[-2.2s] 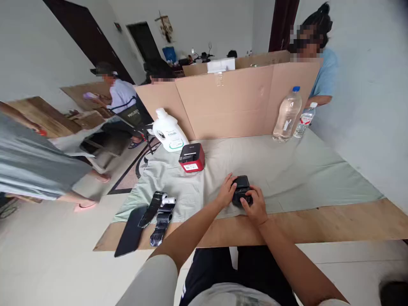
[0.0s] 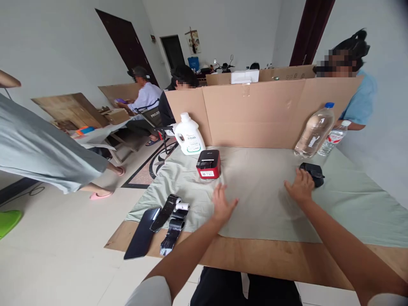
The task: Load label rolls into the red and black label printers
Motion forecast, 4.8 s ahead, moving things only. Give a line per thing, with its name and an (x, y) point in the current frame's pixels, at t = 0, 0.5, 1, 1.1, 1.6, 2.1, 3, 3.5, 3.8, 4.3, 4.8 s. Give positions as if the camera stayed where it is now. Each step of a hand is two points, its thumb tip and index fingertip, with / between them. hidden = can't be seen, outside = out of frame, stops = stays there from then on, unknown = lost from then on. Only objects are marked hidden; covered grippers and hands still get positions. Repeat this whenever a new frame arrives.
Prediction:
red label printer with black lid: (208, 164) (209, 164) (221, 166) (232, 170) (259, 201) stops
label roll with short black strip: hidden hidden hidden hidden hidden hidden hidden hidden (256, 198) (213, 196) (195, 195)
left hand: (235, 198)/(226, 185) (198, 163)/(200, 165) (212, 171)/(213, 168) (222, 176)/(223, 172) (248, 209)/(245, 198) (246, 203)/(242, 187) (246, 196)/(245, 177) (256, 201)/(259, 199) (258, 200)/(260, 195) (214, 187)/(214, 182) (190, 189)/(192, 184)
right hand: (287, 182)/(297, 171) (222, 180)/(228, 170) (232, 183)/(234, 170) (241, 189)/(243, 174) (277, 227)/(274, 210) (261, 211)/(274, 199) (262, 218)/(276, 204) (268, 221)/(275, 205) stops

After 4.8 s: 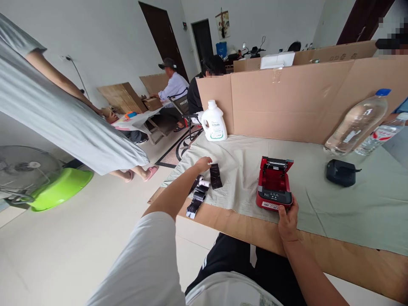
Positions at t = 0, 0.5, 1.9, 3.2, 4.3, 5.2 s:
label roll with long black strip: (193, 186) (194, 187) (279, 186) (273, 187) hidden hidden
left hand: (211, 170)/(213, 166) (205, 184)/(208, 182) (277, 185)/(279, 181) (276, 184)/(275, 182) (268, 194)/(271, 185) (265, 205)/(258, 177)
right hand: (281, 205)/(291, 194) (281, 205)/(291, 194) (280, 205)/(281, 195) (277, 201)/(270, 195) (277, 205)/(278, 191) (277, 204)/(285, 188)

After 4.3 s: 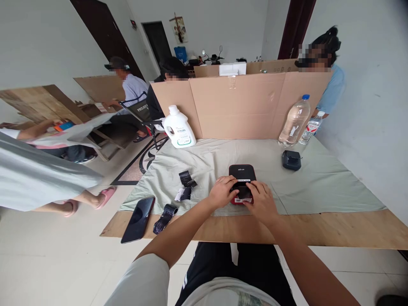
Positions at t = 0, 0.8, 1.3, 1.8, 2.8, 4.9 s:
small black label printer: (291, 160) (291, 160) (291, 160) (291, 160) (291, 159) (243, 192)
red label printer with black lid: (242, 184) (242, 183) (202, 152) (193, 155) stops
left hand: (238, 191)/(239, 182) (238, 202)/(228, 176) (200, 163)/(192, 149) unknown
right hand: (247, 198)/(245, 185) (247, 198)/(253, 182) (208, 161)/(210, 151) (213, 170)/(214, 159) (282, 162)/(298, 157) (242, 204)/(244, 194)

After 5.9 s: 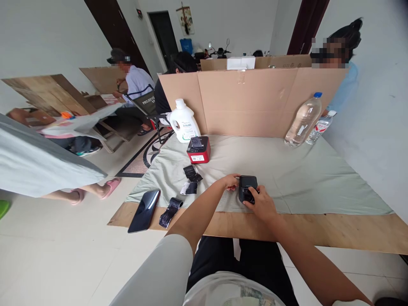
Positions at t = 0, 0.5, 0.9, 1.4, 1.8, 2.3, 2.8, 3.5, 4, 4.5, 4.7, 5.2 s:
label roll with crinkled black strip: (170, 212) (170, 212) (170, 212) (170, 212) (170, 212) (170, 212) (170, 214) (170, 217) (221, 210) (251, 184) stops
label roll with glossy black strip: hidden hidden hidden hidden hidden (253, 186) (194, 221) (194, 205) stops
left hand: (239, 187)/(240, 177) (239, 187)/(241, 177) (237, 183)/(237, 176) (250, 184)/(251, 182) (250, 182)/(250, 181) (252, 183)/(252, 176) (200, 210)/(205, 202) (173, 206)/(184, 202) (220, 201)/(226, 195) (248, 184)/(251, 177) (248, 183)/(251, 179) (250, 179)/(250, 180)
right hand: (246, 200)/(249, 188) (243, 198)/(251, 176) (247, 190)/(251, 176) (262, 186)/(257, 183) (262, 186)/(257, 184) (262, 185)/(258, 185) (261, 186)/(258, 185) (260, 186)/(258, 185) (255, 191)/(257, 184) (256, 194)/(251, 189) stops

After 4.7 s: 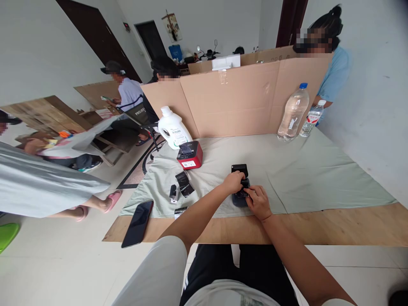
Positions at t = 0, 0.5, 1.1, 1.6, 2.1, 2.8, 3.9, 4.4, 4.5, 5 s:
small black label printer: (240, 189) (240, 188) (241, 190) (241, 191) (242, 191) (248, 176) (287, 157) stops
red label printer with black lid: (190, 156) (190, 156) (190, 156) (190, 156) (190, 156) (190, 156) (189, 155) (210, 156) (220, 163) (239, 182)
left hand: (240, 185)/(244, 180) (241, 181)/(243, 182) (235, 182)/(239, 178) (237, 205)/(241, 186) (237, 206)/(241, 186) (231, 203)/(231, 191) (175, 153)/(175, 153) (197, 154)/(199, 151) unknown
right hand: (249, 195)/(242, 189) (249, 194)/(243, 189) (246, 196)/(243, 190) (238, 206)/(245, 183) (239, 204)/(245, 185) (246, 184)/(254, 168) (197, 163)/(203, 152) (214, 168)/(215, 157) (227, 175)/(228, 163) (246, 200)/(251, 181)

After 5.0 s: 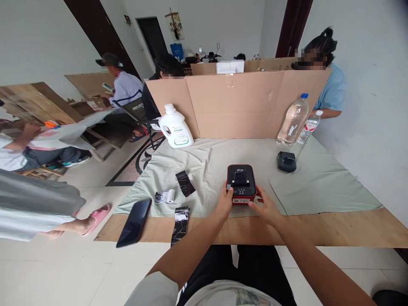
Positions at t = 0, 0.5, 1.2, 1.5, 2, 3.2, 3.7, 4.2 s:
label roll with long black strip: hidden hidden hidden hidden (241, 185) (179, 200) (164, 222) (164, 230)
label roll with short black strip: (185, 184) (185, 184) (185, 184) (185, 184) (185, 184) (185, 184) (185, 184) (192, 190)
left hand: (231, 186)/(228, 179) (229, 187)/(231, 175) (228, 189)/(234, 176) (229, 188)/(234, 172) (232, 174)/(228, 161) (177, 193)/(182, 189) (176, 194)/(175, 192) (194, 182)/(196, 178)
right hand: (249, 200)/(253, 183) (250, 186)/(245, 189) (245, 195)/(254, 182) (245, 195)/(257, 181) (248, 196)/(255, 182) (253, 194)/(254, 182) stops

